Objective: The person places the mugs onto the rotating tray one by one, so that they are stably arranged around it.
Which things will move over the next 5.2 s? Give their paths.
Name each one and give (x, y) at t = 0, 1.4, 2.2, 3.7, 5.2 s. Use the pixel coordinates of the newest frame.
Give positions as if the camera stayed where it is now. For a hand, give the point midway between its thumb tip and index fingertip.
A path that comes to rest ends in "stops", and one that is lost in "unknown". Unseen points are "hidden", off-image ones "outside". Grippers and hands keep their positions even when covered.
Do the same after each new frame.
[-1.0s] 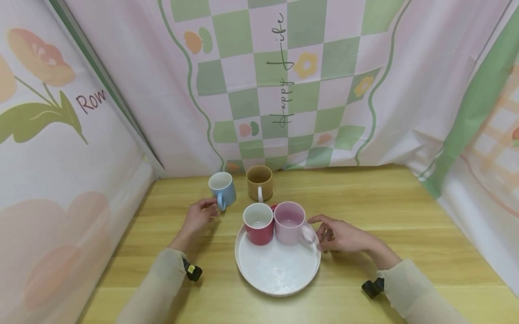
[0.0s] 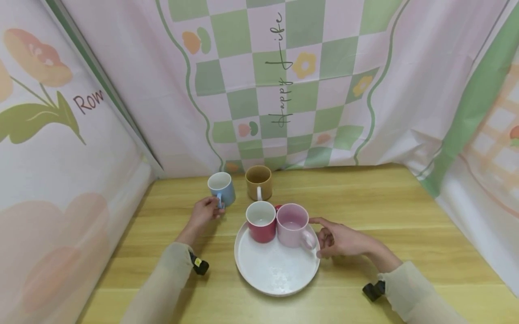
light blue mug: (221, 190) (221, 190) (221, 192) (225, 201) (254, 220)
left hand: (230, 199) (231, 199) (229, 202) (228, 218) (253, 241)

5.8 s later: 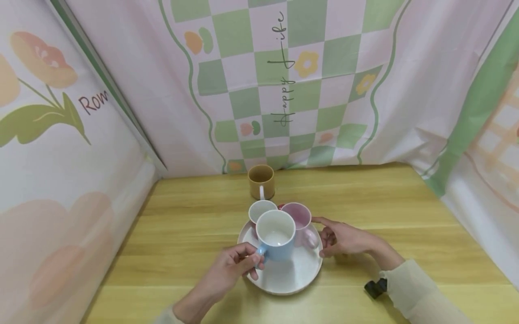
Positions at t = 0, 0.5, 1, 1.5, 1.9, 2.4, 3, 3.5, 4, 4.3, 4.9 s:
light blue mug: (276, 236) (285, 246) (291, 255) (296, 258) stops
left hand: (272, 260) (280, 269) (286, 276) (291, 278) (293, 277) (292, 282) (297, 284) (293, 277) (281, 260) (275, 255) (265, 239)

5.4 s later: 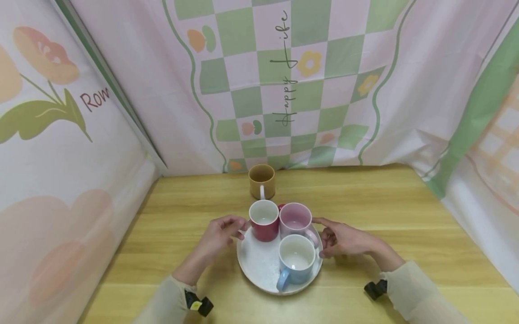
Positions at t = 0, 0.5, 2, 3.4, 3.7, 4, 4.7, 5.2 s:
left hand: (258, 222) (254, 208) (262, 193) (274, 192) (273, 192) (268, 192) stops

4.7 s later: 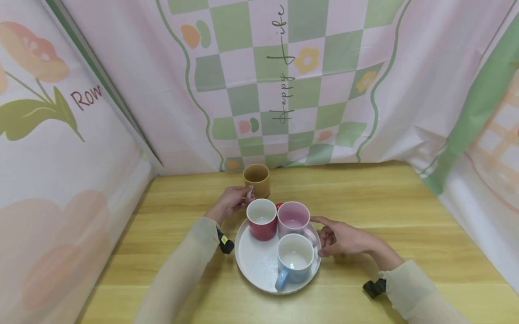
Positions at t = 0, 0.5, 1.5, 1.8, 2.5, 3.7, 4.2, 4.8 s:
tan mug with white handle: (257, 181) (257, 181) (252, 181) (247, 181) (238, 182) (234, 188) (236, 198) (242, 213)
left hand: (265, 190) (265, 190) (258, 189) (254, 190) (244, 192) (236, 204) (236, 216) (238, 233)

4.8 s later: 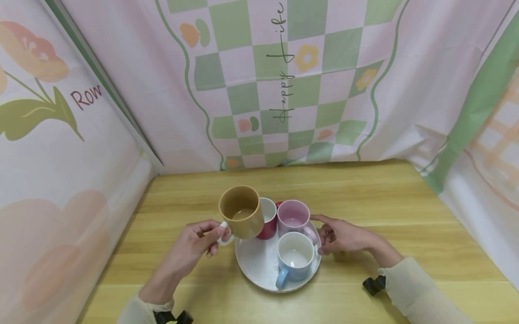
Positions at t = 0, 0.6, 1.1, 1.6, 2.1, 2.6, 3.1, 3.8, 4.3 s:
tan mug with white handle: (242, 212) (250, 227) (254, 235) (255, 240) (259, 244) (259, 245) (261, 245) stops
left hand: (238, 232) (243, 249) (246, 256) (246, 259) (249, 259) (249, 259) (250, 253) (252, 247) (252, 245)

